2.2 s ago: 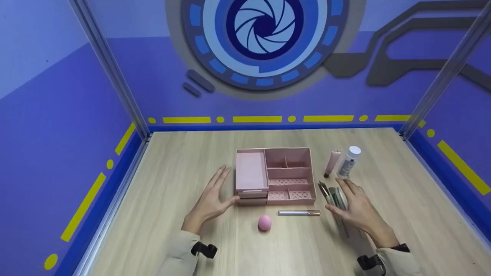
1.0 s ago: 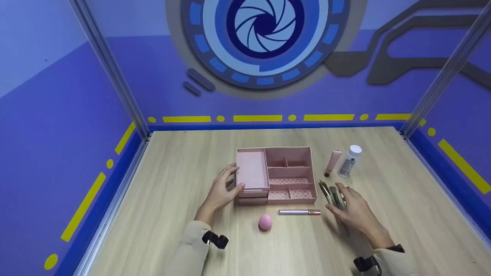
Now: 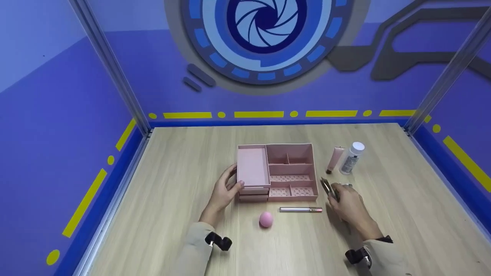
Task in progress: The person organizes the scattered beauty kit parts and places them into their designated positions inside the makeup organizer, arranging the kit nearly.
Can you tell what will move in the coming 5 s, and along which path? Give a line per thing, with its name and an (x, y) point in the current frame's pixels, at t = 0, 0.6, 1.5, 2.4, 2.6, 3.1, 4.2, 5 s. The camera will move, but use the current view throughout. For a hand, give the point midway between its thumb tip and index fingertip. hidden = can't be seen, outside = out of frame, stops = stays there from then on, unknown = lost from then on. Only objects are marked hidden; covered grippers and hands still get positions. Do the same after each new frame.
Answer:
white-handled makeup brush with dark bristles: (329, 193) (328, 191) (328, 191) (328, 192) (328, 191) (332, 188) (323, 173) (311, 162)
right hand: (332, 194) (330, 191) (329, 192) (331, 193) (332, 193) (335, 190) (327, 175) (316, 166)

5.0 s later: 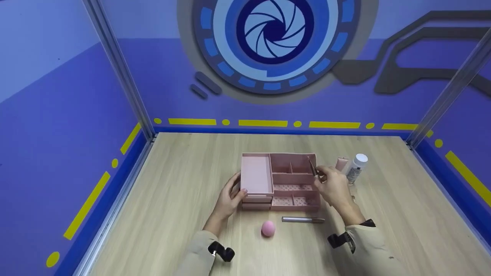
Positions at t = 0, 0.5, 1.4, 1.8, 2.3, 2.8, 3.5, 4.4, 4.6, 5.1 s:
white-handled makeup brush with dark bristles: (315, 172) (305, 169) (283, 165) (276, 163) (268, 163) (263, 161) (254, 160) (248, 159) (248, 159) (246, 163)
right hand: (319, 176) (308, 172) (286, 167) (279, 166) (272, 166) (266, 163) (258, 162) (251, 161) stops

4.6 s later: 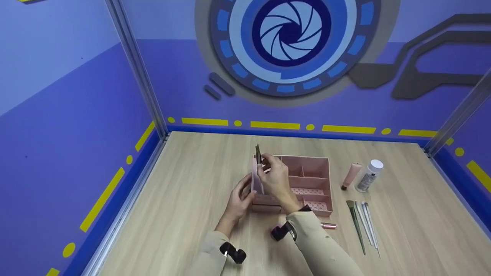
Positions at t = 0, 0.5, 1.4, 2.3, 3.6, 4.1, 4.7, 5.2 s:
white-handled makeup brush with dark bristles: (259, 161) (257, 164) (254, 169) (266, 171) stops
right hand: (263, 163) (262, 165) (261, 165) (270, 168) (310, 176) (323, 179) (337, 186) (345, 189)

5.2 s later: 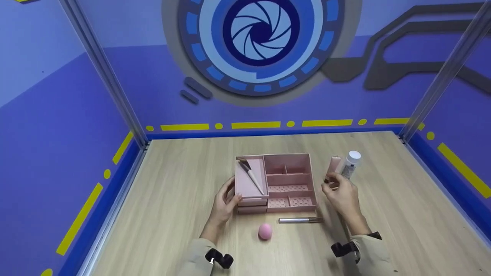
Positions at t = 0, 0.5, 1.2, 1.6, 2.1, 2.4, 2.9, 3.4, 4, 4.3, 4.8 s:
right hand: (327, 183) (331, 186) (336, 194) (336, 198) (335, 202) (338, 204) (338, 210) (337, 208) (337, 202) (336, 198) (331, 191)

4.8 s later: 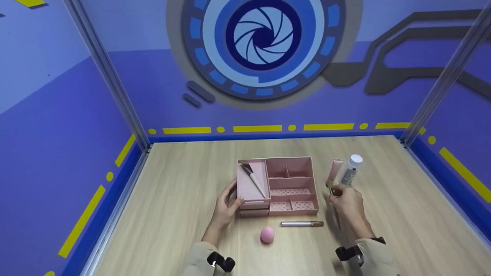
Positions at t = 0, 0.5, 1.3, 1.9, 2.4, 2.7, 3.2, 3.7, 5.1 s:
green makeup brush: (335, 202) (327, 196) (316, 190) (309, 185) (304, 181) (299, 179) (292, 177) (288, 176) (275, 176)
right hand: (333, 194) (325, 186) (315, 180) (308, 177) (302, 172) (298, 171) (290, 168) (285, 167) (274, 167)

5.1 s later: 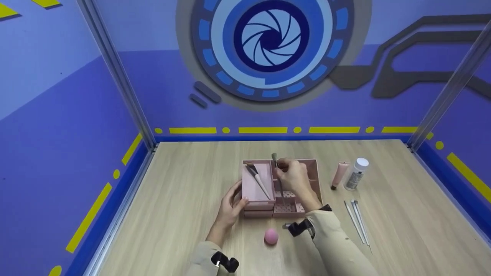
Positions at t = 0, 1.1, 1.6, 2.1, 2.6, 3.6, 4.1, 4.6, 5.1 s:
green makeup brush: (280, 178) (272, 178) (269, 179) (267, 178) (267, 183) stops
right hand: (279, 168) (271, 168) (269, 168) (266, 168) (267, 169) (273, 171) (280, 173) (287, 175) (296, 179)

